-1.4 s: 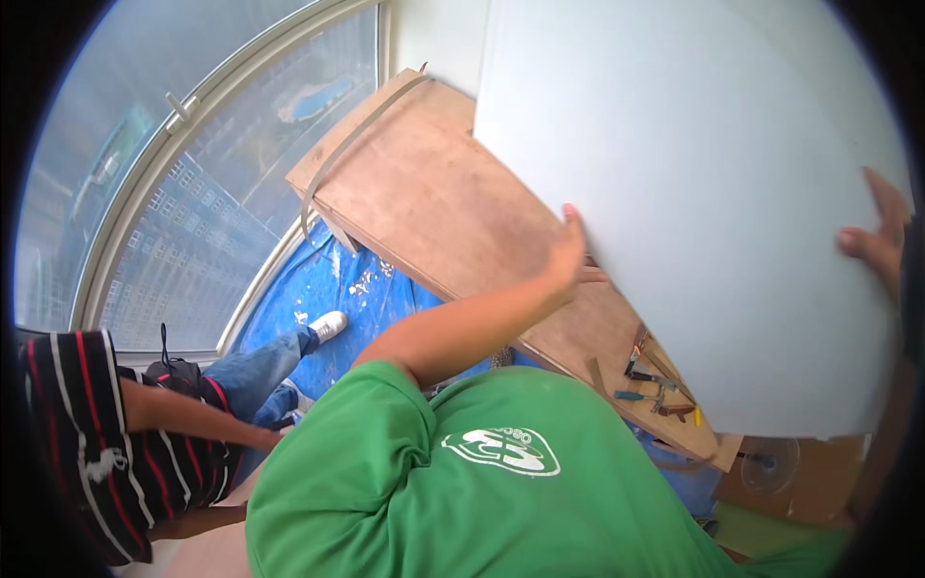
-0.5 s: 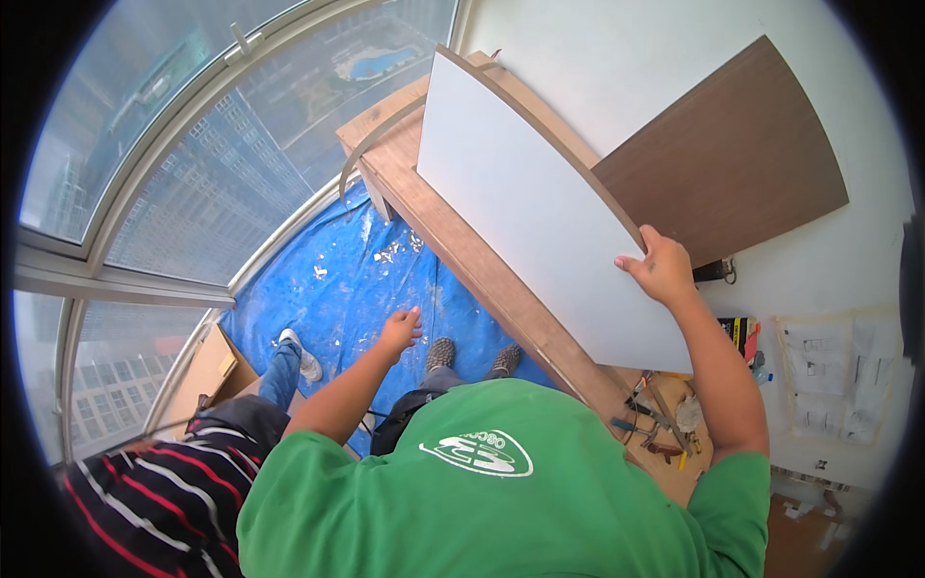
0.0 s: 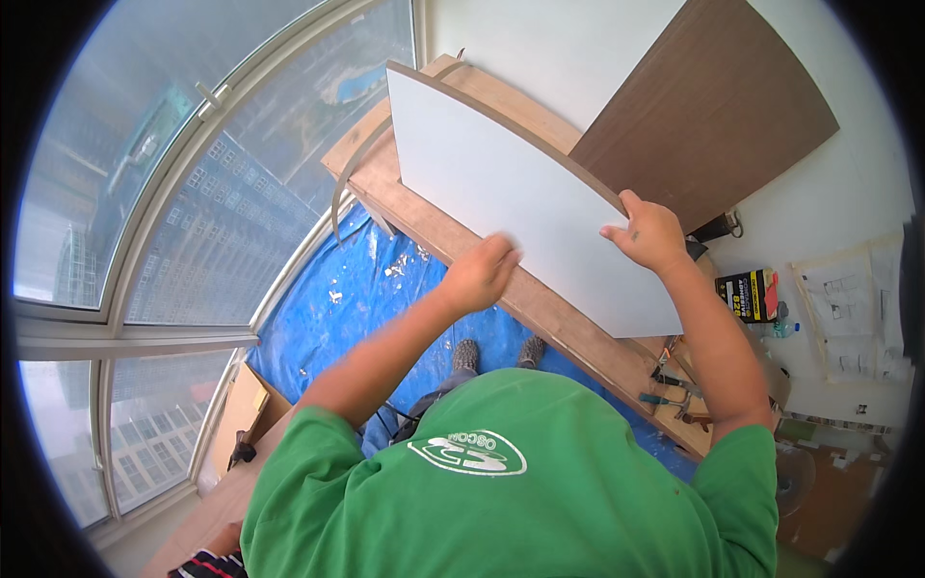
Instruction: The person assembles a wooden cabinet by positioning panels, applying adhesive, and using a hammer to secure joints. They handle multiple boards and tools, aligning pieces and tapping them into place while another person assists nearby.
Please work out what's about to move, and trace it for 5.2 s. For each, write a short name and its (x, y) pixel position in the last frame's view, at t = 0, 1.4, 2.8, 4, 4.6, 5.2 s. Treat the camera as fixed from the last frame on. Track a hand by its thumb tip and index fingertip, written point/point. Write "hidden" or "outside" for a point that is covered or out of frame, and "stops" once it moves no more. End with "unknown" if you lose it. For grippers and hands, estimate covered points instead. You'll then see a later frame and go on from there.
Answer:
white laminated wooden panel: (520, 210) (585, 258) (659, 304) (661, 315) stops
long brown edge banding strip: hidden (619, 360) (555, 364) (568, 354) (554, 353) (570, 365)
left hand: (514, 257)/(517, 252) (583, 150)/(556, 146) (659, 307)/(666, 279) (659, 321)/(668, 294) stops
right hand: (607, 232)/(627, 215) (613, 419)/(606, 422) (635, 416)/(635, 418) (658, 397)/(645, 404) (639, 417)/(635, 416) (654, 428)/(653, 428)

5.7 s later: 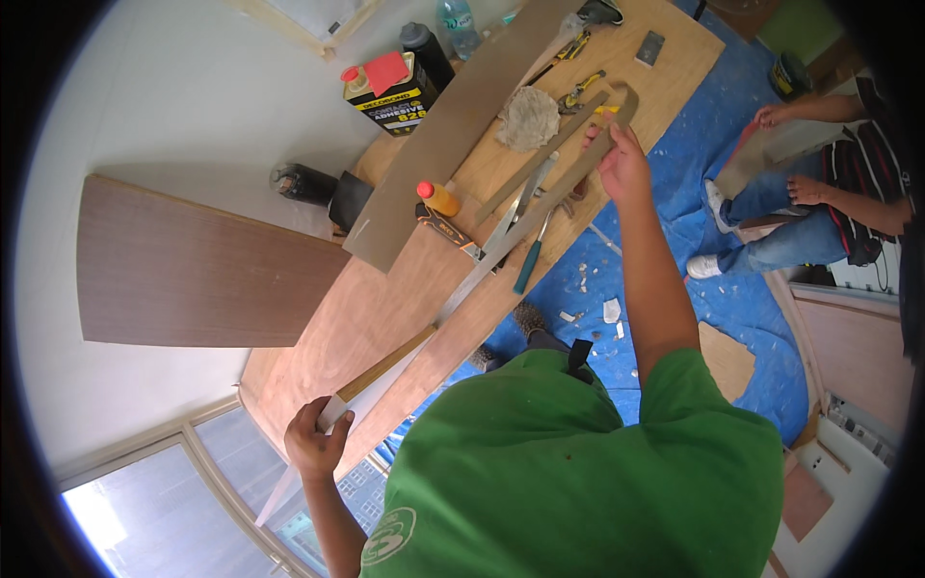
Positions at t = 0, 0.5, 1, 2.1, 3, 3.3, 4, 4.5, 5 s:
white laminated wooden panel: (347, 407) (343, 407) (339, 415) (339, 417) (291, 454) (295, 450) (293, 452) (284, 472) (296, 479)
orange and black utility knife: (448, 230) (448, 230) (448, 230) (420, 243) (474, 265) (350, 314) (301, 281) (230, 267) (239, 267)
left hand: (349, 414)/(327, 402) (347, 414)/(327, 402) (350, 415)/(331, 403) (356, 411)/(336, 400) (341, 394)/(327, 379) (345, 391)/(332, 380) (350, 390)/(345, 366) (308, 377)/(316, 378) (345, 383)/(347, 377)
right hand: (614, 125)/(606, 114) (588, 124)/(585, 123) (576, 131)/(579, 129) (442, 250)/(435, 234) (453, 284)/(460, 238) (359, 359)/(340, 276) (306, 307)/(299, 239) (229, 280)/(226, 242) (244, 286)/(232, 247)

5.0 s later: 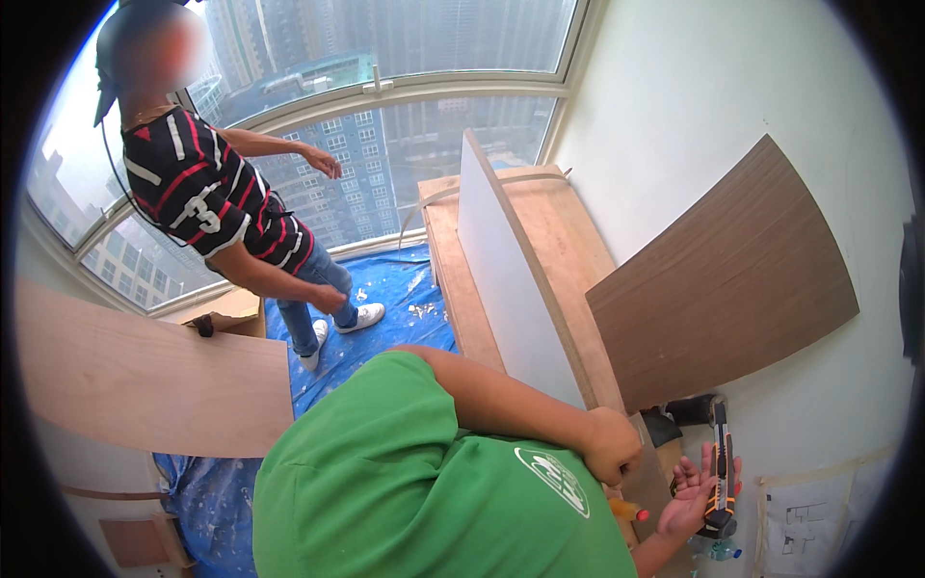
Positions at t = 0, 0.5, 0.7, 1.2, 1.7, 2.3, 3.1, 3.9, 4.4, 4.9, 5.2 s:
white laminated wooden panel: (517, 289) (504, 299) (508, 305) (516, 317) (514, 323) (517, 324) stops
orange and black utility knife: (721, 474) (704, 496) (703, 501) (699, 500) (691, 503) (688, 506) hidden hidden (687, 503) stops
left hand: (606, 485)/(602, 477) (596, 491)/(595, 491) (602, 500)/(597, 495) (603, 503)/(605, 497) (606, 507)/(604, 500) (631, 492)/(620, 486) (600, 508)/(604, 501) (619, 499)/(616, 491) (628, 510)/(610, 491) (622, 510)/(611, 490) (621, 511)/(611, 492)
right hand: (714, 482)/(730, 459) (701, 496)/(718, 474) (699, 501)/(717, 479) (698, 501)/(714, 481) (689, 503)/(706, 483) (686, 506)/(702, 488) unknown

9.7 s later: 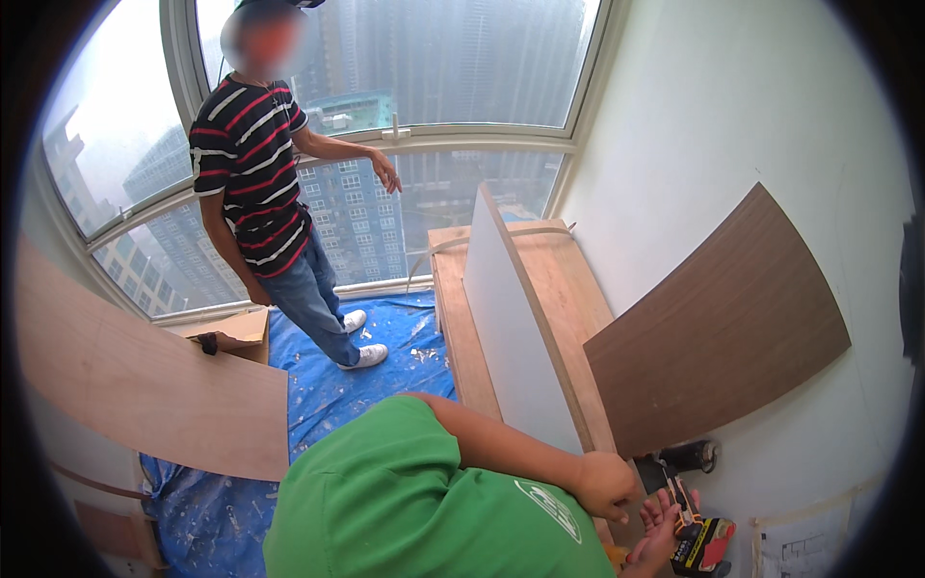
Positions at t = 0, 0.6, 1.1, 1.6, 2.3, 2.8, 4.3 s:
white laminated wooden panel: (516, 332) (517, 333) (519, 343) (514, 342) (514, 310) stops
orange and black utility knife: (681, 500) (678, 500) (683, 530) (674, 567) (688, 519) (672, 525) (660, 546)
left hand: (615, 520)/(607, 503) (613, 524)/(606, 506) (584, 527)/(595, 514) (591, 516)/(600, 504) (609, 518)/(613, 515) (617, 527)/(620, 527) (594, 521)/(603, 525)
right hand: (681, 504)/(694, 491) (678, 508)/(693, 495) (686, 534)/(698, 522) (676, 571)/(690, 561) (687, 517)/(692, 497) (667, 523)/(688, 528) (672, 538)/(664, 529)

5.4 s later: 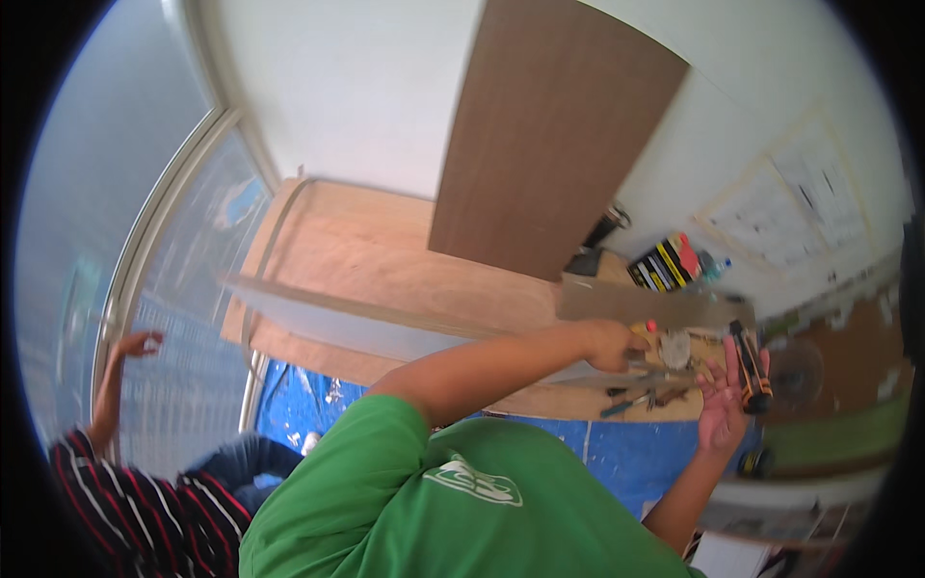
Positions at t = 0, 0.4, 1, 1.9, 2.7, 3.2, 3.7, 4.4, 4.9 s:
white laminated wooden panel: (419, 335) (437, 335) (537, 361) (581, 362) stops
orange and black utility knife: (749, 367) (705, 411) (624, 421) (536, 411) (536, 408) (536, 407) (536, 407) (534, 420) (538, 412)
left hand: (624, 370)/(644, 348) (613, 361)/(637, 340) (594, 368)/(608, 352) (592, 360)/(606, 348) (593, 362)/(608, 350) (591, 362)/(605, 352) (596, 368)/(610, 356) stops
right hand: (739, 390)/(758, 349) (714, 403)/(721, 384) (618, 432)/(615, 417) (536, 413)/(530, 424) (537, 411)/(530, 422) (539, 407)/(529, 421) (538, 409)/(530, 420) (536, 420)/(532, 432) (538, 412)/(530, 423)

